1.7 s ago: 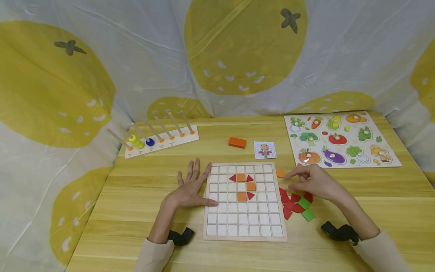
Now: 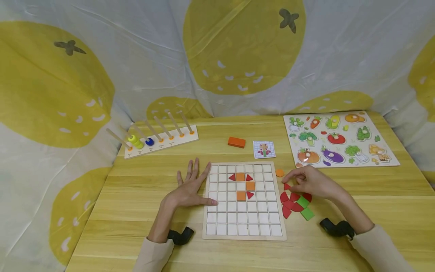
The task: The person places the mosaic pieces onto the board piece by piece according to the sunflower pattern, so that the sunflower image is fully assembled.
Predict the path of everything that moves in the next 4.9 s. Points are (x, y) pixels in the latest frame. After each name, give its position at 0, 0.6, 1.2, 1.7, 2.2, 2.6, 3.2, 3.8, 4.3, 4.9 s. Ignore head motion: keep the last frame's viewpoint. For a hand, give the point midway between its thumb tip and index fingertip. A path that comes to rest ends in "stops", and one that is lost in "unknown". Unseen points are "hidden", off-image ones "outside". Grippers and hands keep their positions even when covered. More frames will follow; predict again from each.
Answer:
red triangle tile: (287, 187) (287, 186) (265, 185) (233, 195) stops
right hand: (282, 188) (286, 188) (263, 188) (231, 199) (228, 200) (227, 199) (227, 198) (247, 186) (290, 184) (295, 186)

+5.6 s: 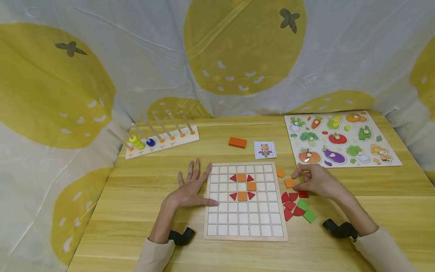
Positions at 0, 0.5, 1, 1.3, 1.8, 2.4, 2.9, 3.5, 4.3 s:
orange square tile: (289, 183) (288, 183) (287, 180) (259, 182) (234, 186) stops
right hand: (289, 185) (287, 185) (283, 183) (257, 185) (231, 189) (228, 189) (227, 188) (266, 175) (280, 177)

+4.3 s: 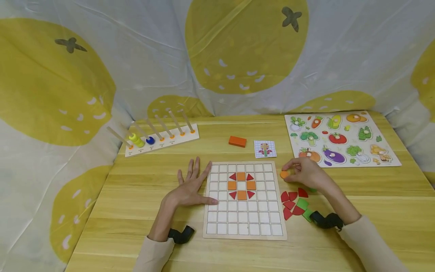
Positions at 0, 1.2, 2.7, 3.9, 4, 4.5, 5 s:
orange circle tile: (284, 174) (243, 185) stops
green square tile: (302, 204) (302, 204) (302, 204) (302, 204) (302, 204) (300, 199) (299, 195)
red quarter-circle tile: (293, 196) (293, 196) (293, 196) (294, 189) (293, 190) (290, 186) (290, 186)
right hand: (280, 176) (237, 187) (279, 186) (289, 192) (290, 194) (296, 199) (297, 197)

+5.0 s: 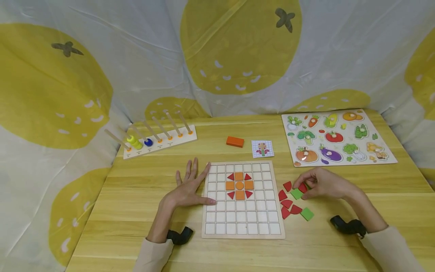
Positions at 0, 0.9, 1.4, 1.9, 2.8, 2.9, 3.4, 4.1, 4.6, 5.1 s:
green square tile: (296, 193) (254, 195) (243, 206) stops
green square tile: (310, 184) (310, 184) (310, 184) (310, 184) (310, 184) (310, 184) (310, 184) (310, 186) (312, 184) (263, 199)
right hand: (294, 196) (253, 199) (241, 209) (238, 208) (236, 207) (239, 205) (293, 186) (308, 188) (310, 188) (262, 202)

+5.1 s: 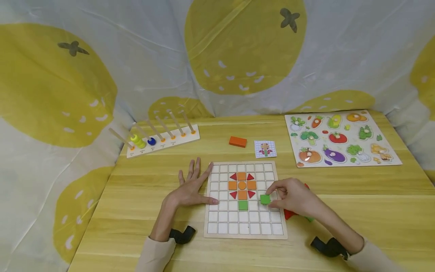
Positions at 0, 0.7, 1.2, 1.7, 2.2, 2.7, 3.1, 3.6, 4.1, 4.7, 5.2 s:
green square tile: (265, 199) (245, 214) (244, 216) stops
right hand: (264, 202) (241, 216) (238, 218) (237, 218) (277, 187) (284, 187) (285, 189) (289, 188) (287, 188) (286, 190) (286, 186)

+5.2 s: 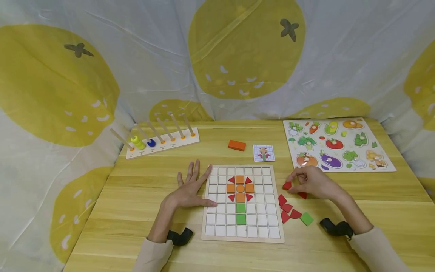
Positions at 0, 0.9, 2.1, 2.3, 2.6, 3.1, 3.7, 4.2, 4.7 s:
red quarter-circle tile: (287, 185) (253, 208) stops
red quarter-circle tile: (302, 195) (302, 195) (302, 195) (302, 195) (302, 195) (298, 192) (294, 190) (263, 205) (261, 206)
right hand: (283, 189) (249, 211) (247, 210) (255, 206) (288, 194) (296, 194) (289, 194) (258, 208) (256, 208)

